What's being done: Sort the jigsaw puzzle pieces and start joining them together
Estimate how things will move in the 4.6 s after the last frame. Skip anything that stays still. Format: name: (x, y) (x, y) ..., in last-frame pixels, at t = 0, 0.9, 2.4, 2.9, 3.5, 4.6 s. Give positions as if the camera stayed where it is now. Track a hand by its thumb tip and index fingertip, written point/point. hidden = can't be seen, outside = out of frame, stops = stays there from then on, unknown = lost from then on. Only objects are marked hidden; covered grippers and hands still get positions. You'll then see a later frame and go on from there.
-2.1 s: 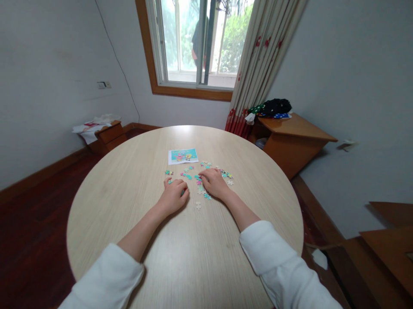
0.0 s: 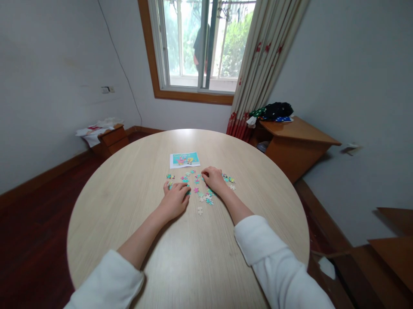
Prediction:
left hand: (187, 195)/(192, 192) (187, 196)/(192, 192) (184, 194)/(189, 194) (191, 195)/(192, 197) (196, 202)/(196, 203) (190, 195)/(192, 198)
right hand: (204, 174)/(201, 175) (206, 171)/(205, 175) (224, 169)/(224, 171) (227, 189)/(219, 186) (223, 180)/(221, 182) (221, 192)/(218, 192)

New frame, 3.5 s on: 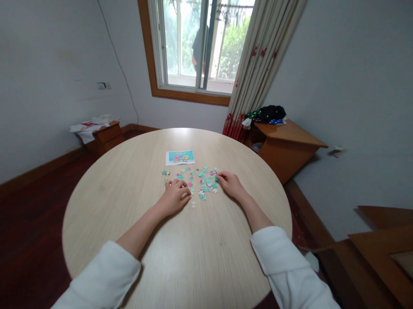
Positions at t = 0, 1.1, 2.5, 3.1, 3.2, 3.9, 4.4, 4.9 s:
turquoise puzzle piece: hidden (212, 185) (220, 184) (222, 184) (221, 183) hidden hidden hidden
left hand: (190, 196)/(190, 197) (184, 190)/(186, 193) (184, 193)/(185, 197) (184, 193)/(185, 197) (184, 193)/(185, 197) (185, 192)/(186, 196) (195, 204)/(192, 202) (193, 203)/(190, 204)
right hand: (217, 177)/(214, 179) (214, 188)/(212, 188) (218, 184)/(219, 184) (220, 186)/(220, 183) (220, 187)/(219, 183) (211, 186)/(210, 185) (211, 184)/(211, 185) (214, 181)/(211, 182)

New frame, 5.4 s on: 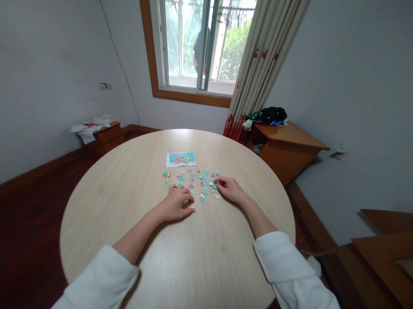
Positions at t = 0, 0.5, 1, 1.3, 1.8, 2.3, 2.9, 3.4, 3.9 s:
blue patterned puzzle piece: (203, 200) (203, 200) (203, 200) (203, 200) (203, 200) (202, 205) (197, 209) stops
teal puzzle piece with white back: (203, 195) (203, 195) (203, 195) (203, 195) (202, 197) (200, 198) (201, 199) (218, 185) (217, 191)
left hand: (194, 210)/(192, 206) (191, 198)/(192, 203) (192, 204)/(188, 207) (192, 205)/(189, 204) (192, 201)/(190, 202) (194, 210)/(202, 208) (193, 210)/(196, 212) (191, 208)/(192, 213) (190, 205)/(191, 209)
right hand: (216, 185)/(212, 184) (217, 185)/(213, 182) (217, 186)/(213, 182) (217, 187)/(214, 183) (203, 198)/(200, 198) (202, 200)/(199, 198) (203, 197)/(203, 199) (220, 188)/(216, 189) (218, 191)/(217, 193)

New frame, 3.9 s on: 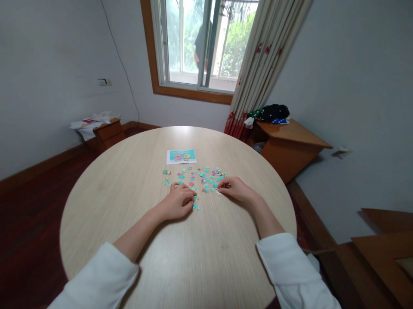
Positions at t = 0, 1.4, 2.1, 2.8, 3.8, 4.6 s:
green puzzle piece with white back: (218, 193) (218, 197) (217, 196) (209, 200) (210, 206) (211, 207)
left hand: (190, 203)/(191, 207) (190, 202)/(190, 207) (183, 189)/(184, 192) (188, 196)/(193, 196) stops
right hand: (219, 190)/(218, 191) (220, 199)/(219, 199) (217, 199)/(215, 195) (207, 202)/(208, 202) (207, 213)/(209, 206) (203, 185)/(208, 191)

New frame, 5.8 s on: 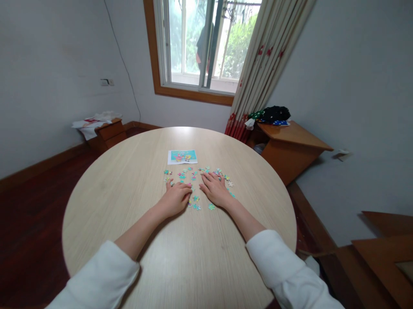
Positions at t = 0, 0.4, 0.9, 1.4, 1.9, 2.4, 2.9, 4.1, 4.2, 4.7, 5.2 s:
right hand: (200, 184)/(199, 177) (201, 185)/(198, 185) (233, 178)/(232, 181) (232, 184)/(233, 186) (246, 182)/(240, 181) (227, 181)/(226, 180) (229, 177)/(228, 174) (236, 172)/(234, 173) (237, 173)/(235, 172) (236, 175)/(236, 174) (218, 177)/(215, 171)

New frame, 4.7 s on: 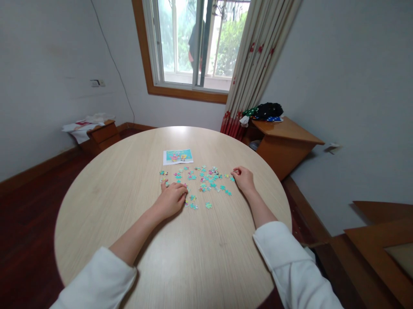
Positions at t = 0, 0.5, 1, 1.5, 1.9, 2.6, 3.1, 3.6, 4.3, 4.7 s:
right hand: (232, 172)/(232, 172) (214, 176)/(211, 169) (213, 176)/(210, 176) (213, 177)/(212, 176) (224, 171)/(223, 172) (219, 177)/(217, 175) (219, 176)/(218, 178) (223, 170)/(220, 170) (219, 172)/(216, 173) (211, 172)/(208, 169)

